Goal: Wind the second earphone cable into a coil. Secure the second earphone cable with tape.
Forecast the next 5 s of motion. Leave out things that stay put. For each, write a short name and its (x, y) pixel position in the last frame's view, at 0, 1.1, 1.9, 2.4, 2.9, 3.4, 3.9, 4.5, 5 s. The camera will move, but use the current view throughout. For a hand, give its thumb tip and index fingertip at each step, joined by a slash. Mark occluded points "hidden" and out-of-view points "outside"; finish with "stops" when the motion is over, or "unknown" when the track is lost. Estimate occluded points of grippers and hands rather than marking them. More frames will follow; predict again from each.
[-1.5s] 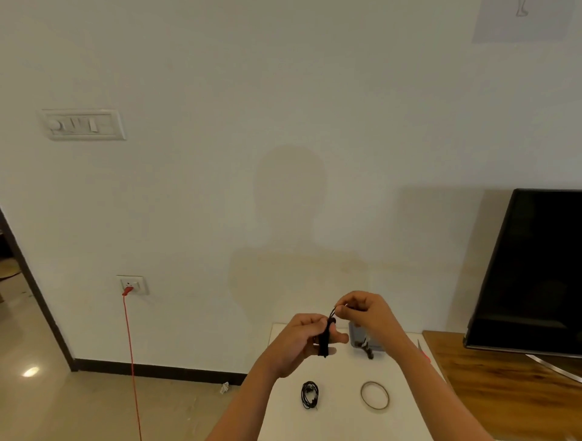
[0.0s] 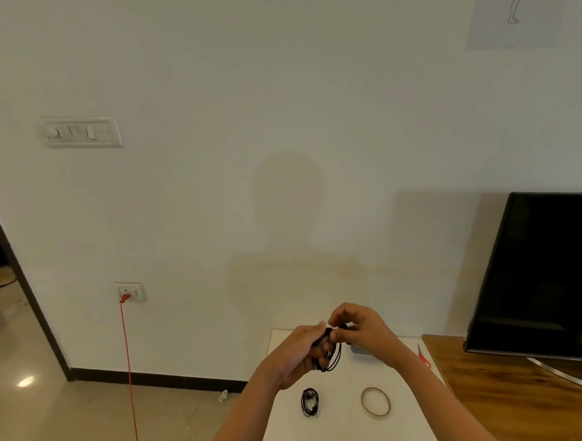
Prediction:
black wired earphones: (328, 349) (329, 352) (334, 348) (332, 364) (327, 364) (323, 328) (321, 309) (312, 308) (307, 305)
roll of clear tape: (376, 402) (376, 402) (376, 402) (376, 402) (352, 383) (340, 335) (344, 319) (344, 318) (336, 319)
left hand: (327, 324)/(336, 342) (323, 325)/(331, 340) (323, 339)/(327, 348) (322, 354)/(330, 362) (317, 350)/(331, 359) (339, 325)/(329, 333) (342, 307)/(328, 316) (329, 295)/(311, 310) (321, 293)/(309, 306)
right hand: (330, 336)/(331, 326) (331, 339)/(327, 333) (349, 341)/(347, 337) (357, 412)/(368, 405) (355, 377)/(353, 377) (344, 344)/(338, 329) (342, 312)/(337, 323) (349, 325)/(340, 324) (341, 321)/(332, 325)

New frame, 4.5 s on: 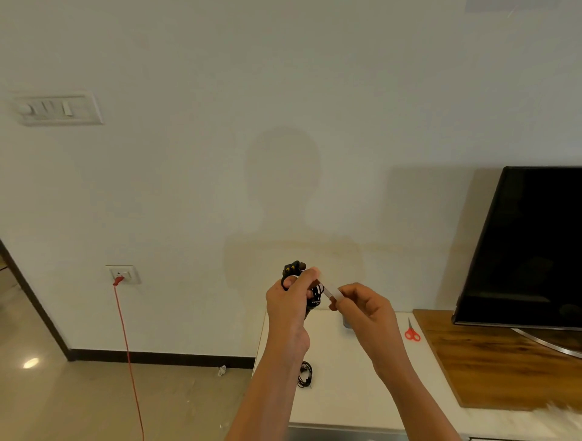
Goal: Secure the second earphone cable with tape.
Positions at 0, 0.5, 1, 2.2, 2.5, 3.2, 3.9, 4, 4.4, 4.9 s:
black wired earphones: (301, 284) (296, 281) (302, 276) (297, 289) (300, 291) (292, 292) (304, 288) stops
roll of clear tape: (333, 293) (325, 294) (329, 289) (325, 303) (328, 306) (317, 303) (327, 305) (327, 305) (327, 302) (328, 297)
left hand: (318, 271)/(300, 285) (310, 269)/(298, 282) (315, 262)/(318, 283) (315, 275)/(318, 293) (314, 278)/(319, 293) (308, 278)/(309, 292) (327, 281)/(325, 278) (327, 280)/(325, 282) (328, 279)/(323, 293) (329, 274)/(311, 297)
right hand: (338, 299)/(328, 298) (329, 296)/(321, 300) (333, 298)/(323, 296) (334, 311)/(320, 303) (336, 311)/(321, 303) (319, 326)/(313, 309) (333, 308)/(333, 306) (333, 308)/(331, 300) (338, 307)/(337, 295) (337, 301)/(338, 284)

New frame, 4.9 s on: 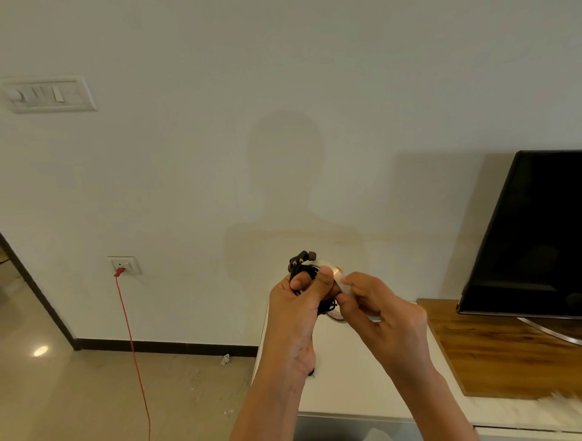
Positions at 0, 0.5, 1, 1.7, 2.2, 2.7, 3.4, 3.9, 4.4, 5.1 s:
roll of clear tape: (332, 290) (332, 288) (331, 286) (326, 284) (328, 291) (331, 287) (326, 287) (331, 289) (332, 285) (325, 275)
left hand: (333, 266)/(314, 291) (326, 262)/(332, 274) (322, 260)/(319, 264) (334, 265)/(339, 279) (331, 270)/(342, 268) (325, 261)/(341, 261) (342, 269)/(343, 294) (334, 268)/(350, 264) (327, 262)/(346, 257) (316, 253)/(334, 247)
right hand: (342, 295)/(344, 276) (334, 305)/(345, 279) (339, 302)/(343, 283) (342, 300)/(348, 281) (346, 308)/(346, 295) (340, 313)/(350, 297) (349, 303)/(357, 282) (346, 297)/(351, 279) (344, 303)/(355, 282) (342, 299)/(351, 277)

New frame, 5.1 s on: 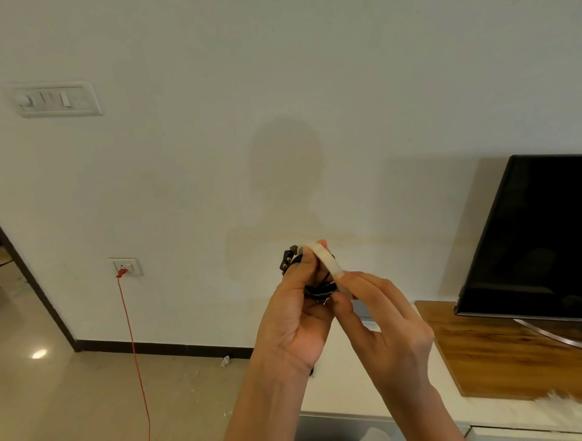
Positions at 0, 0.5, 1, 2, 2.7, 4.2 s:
black wired earphones: (309, 275) (304, 273) (309, 279) (301, 274) (282, 260) (301, 280)
roll of clear tape: (323, 270) (324, 281) (327, 285) (320, 282) (301, 265) (312, 289)
left hand: (315, 250)/(331, 244) (323, 257)/(331, 257) (322, 262)/(333, 258) (317, 252)/(326, 250) (316, 248)/(316, 255) (322, 260)/(315, 291)
right hand: (339, 294)/(347, 272) (339, 293)/(346, 280) (339, 297)/(345, 282) (343, 290)/(344, 274) (343, 276)/(328, 279) (335, 279)/(342, 283)

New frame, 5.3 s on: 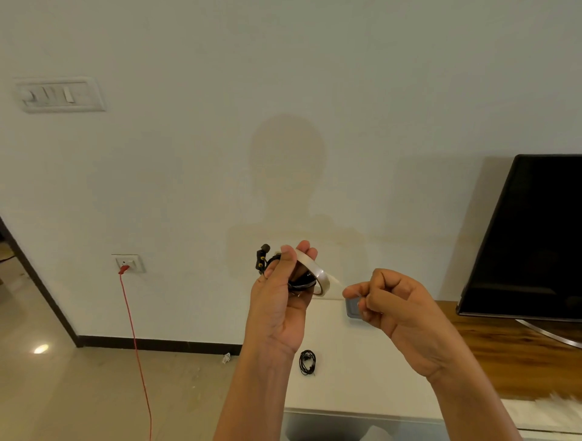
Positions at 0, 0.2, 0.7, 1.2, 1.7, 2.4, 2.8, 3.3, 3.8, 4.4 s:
black wired earphones: (283, 271) (281, 270) (277, 269) (286, 300) (308, 293) (324, 316) (345, 313) (325, 312) (326, 318) (332, 318)
roll of clear tape: (305, 272) (299, 268) (295, 270) (339, 310) (337, 335) (337, 348) (349, 352) (352, 340) stops
left hand: (292, 244)/(301, 243) (287, 243)/(293, 243) (287, 246)/(284, 255) (305, 286)/(307, 302) (315, 301)/(325, 312) (344, 310)/(343, 324) (336, 304)/(351, 323) (320, 298)/(336, 319) (323, 304)/(339, 313) (334, 311)/(338, 309)
right hand: (356, 301)/(374, 307) (366, 287)/(370, 283) (354, 267)/(347, 277) (349, 282)/(356, 277) (335, 303)/(341, 298) (322, 301)/(326, 302) (312, 294)/(324, 297) (330, 307)/(325, 296) (333, 311)/(326, 301) (336, 307)/(334, 301)

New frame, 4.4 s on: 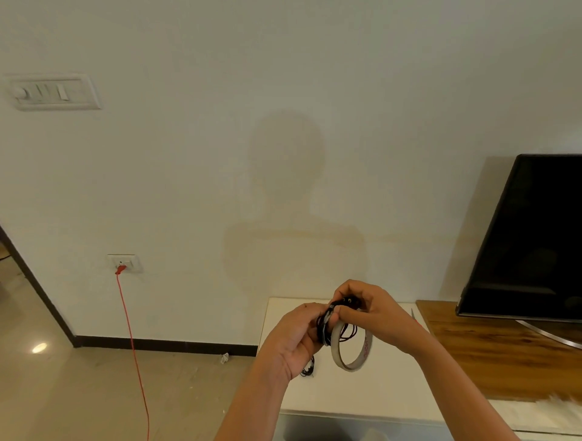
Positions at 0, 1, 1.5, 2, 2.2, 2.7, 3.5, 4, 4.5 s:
black wired earphones: (331, 321) (334, 320) (323, 328) (316, 334) (317, 333) (320, 333) (310, 322) (304, 314) (318, 316)
roll of clear tape: (352, 342) (347, 345) (345, 338) (347, 342) (348, 344) (352, 350) (348, 353) (350, 334) (354, 327)
left hand: (333, 314)/(337, 312) (330, 308)/(328, 330) (318, 314)/(326, 327) (311, 325)/(316, 327) (312, 325)/(322, 336) (313, 328)/(327, 338) (301, 324)/(315, 326) (299, 313)/(312, 318) (315, 314)/(324, 316)
right hand: (335, 310)/(333, 304) (328, 315)/(326, 313) (330, 324)/(329, 305) (333, 328)/(327, 325) (332, 327)/(326, 325) (334, 323)/(328, 323) (338, 329)/(341, 331) (342, 329)/(342, 326) (347, 324)/(349, 324)

